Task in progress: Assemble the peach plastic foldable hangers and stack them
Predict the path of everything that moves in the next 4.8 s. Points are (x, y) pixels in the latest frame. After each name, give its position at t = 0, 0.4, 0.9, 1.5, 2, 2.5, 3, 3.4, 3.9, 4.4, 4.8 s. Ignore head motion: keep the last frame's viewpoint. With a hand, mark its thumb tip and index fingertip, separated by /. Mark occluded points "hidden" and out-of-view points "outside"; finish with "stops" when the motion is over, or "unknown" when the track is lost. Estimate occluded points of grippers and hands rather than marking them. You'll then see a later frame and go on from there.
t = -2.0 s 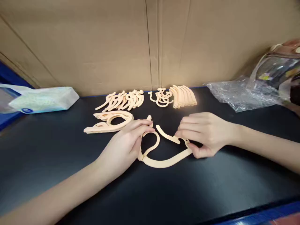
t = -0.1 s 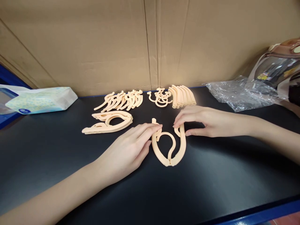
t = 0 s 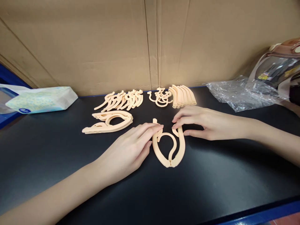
assembled peach folding hanger: (169, 145) (169, 147) (173, 149) (174, 147) (174, 146) (172, 144) (168, 153) (162, 145) (159, 134) stops
left hand: (150, 141)/(164, 129) (150, 142)/(166, 130) (155, 147)/(166, 131) (156, 148)/(165, 130) (157, 149)/(167, 129) (157, 149)/(164, 127) (163, 170)/(162, 128) (163, 163)/(158, 125) (159, 151)/(155, 117) (156, 147)/(154, 128) (157, 150)/(153, 131)
right hand: (183, 135)/(174, 132) (183, 134)/(169, 133) (182, 133)/(172, 134) (181, 137)/(173, 138) (178, 134)/(172, 137) (178, 138)/(169, 137) (176, 148)/(161, 135) (172, 134)/(171, 131) (173, 134)/(173, 138) (173, 135)/(172, 138) (172, 135)/(169, 138)

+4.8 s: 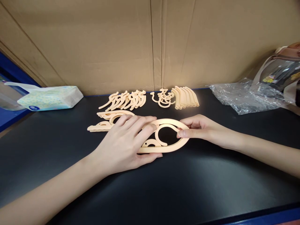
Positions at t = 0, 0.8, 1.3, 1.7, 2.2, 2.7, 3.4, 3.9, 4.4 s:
assembled peach folding hanger: (161, 136) (121, 108) (114, 118) stops
left hand: (159, 150)/(156, 131) (123, 120)/(119, 97) (110, 127)/(110, 109) (112, 126)/(112, 109) (112, 126)/(112, 109) (112, 126)/(111, 110) (112, 125)/(113, 110) (109, 127)/(109, 106) (100, 126)/(105, 103)
right hand: (175, 136)/(171, 138) (177, 123)/(175, 131) (175, 142)/(164, 128) stops

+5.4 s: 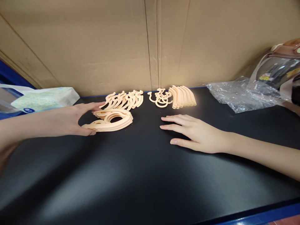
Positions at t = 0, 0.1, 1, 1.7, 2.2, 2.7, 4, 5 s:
long curved peach hanger arm: hidden hidden hidden (192, 95) (193, 95) (188, 86) (168, 148) (170, 149)
long curved peach hanger arm: hidden hidden hidden (189, 95) (190, 96) (186, 82) (167, 142) (167, 143)
left hand: (97, 123)/(102, 103) (102, 124)/(101, 102) (153, 148)/(157, 127) (151, 145)/(158, 127) (151, 146)/(157, 126) (151, 145)/(157, 122) (156, 161)/(158, 135) (154, 165)/(156, 130)
right hand: (172, 142)/(161, 128) (172, 142)/(161, 128) (170, 142)/(160, 128) (189, 88)/(190, 87) (186, 92)/(191, 87) (187, 84)/(185, 85) (166, 150)/(164, 145) (163, 95)/(164, 97)

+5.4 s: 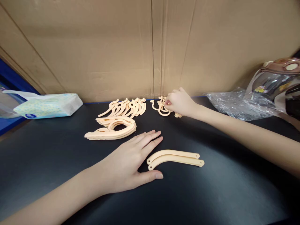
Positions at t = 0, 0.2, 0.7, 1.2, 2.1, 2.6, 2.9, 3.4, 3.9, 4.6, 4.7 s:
peach hanger hook: (166, 102) (164, 101) (179, 134) (181, 136) stops
pair of short notched peach hanger ends: (110, 108) (110, 108) (110, 108) (110, 108) (110, 108) (110, 108) (110, 108) (111, 108) (115, 105) (121, 100) (121, 100)
right hand: (168, 103)/(168, 107) (169, 100)/(167, 104) (186, 133)/(188, 140) (187, 136)/(191, 141) (182, 144)/(174, 131) (182, 145)/(174, 136) stops

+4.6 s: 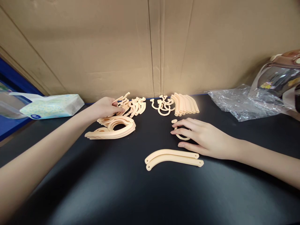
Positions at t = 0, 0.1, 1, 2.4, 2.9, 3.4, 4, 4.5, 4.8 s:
pair of short notched peach hanger ends: (119, 100) (120, 99) (165, 123) (166, 134) (166, 133) (161, 136) (158, 136) (158, 133) (159, 133)
right hand: (180, 145)/(173, 136) (180, 145)/(172, 136) (182, 133)/(182, 121) (176, 136)/(172, 127) (176, 136)/(173, 129) (174, 136)/(172, 131) (175, 141)/(167, 136) (175, 142)/(167, 136) (176, 142)/(169, 137)

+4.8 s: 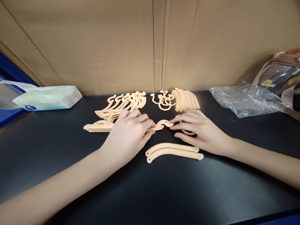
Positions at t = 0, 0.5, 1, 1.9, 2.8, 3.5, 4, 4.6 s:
long curved peach hanger arm: (174, 152) (174, 152) (174, 152) (174, 152) (180, 160) (166, 116) (145, 144) (148, 146)
peach hanger hook: (185, 132) (185, 132) (185, 130) (183, 111) (183, 113) (182, 114) (182, 116) (180, 118)
left hand: (153, 129)/(152, 128) (154, 129)/(152, 129) (157, 127)/(154, 127) (160, 159)/(150, 156) (164, 159)/(160, 159) (139, 111)/(140, 117) (144, 112)/(148, 121) (161, 142)/(162, 136)
right hand: (176, 135)/(170, 131) (185, 121)/(177, 123) (188, 120)/(181, 120) (179, 126)/(180, 129) (179, 125)/(179, 130) (180, 128)/(181, 133) (180, 127)/(177, 125) (180, 131)/(178, 126)

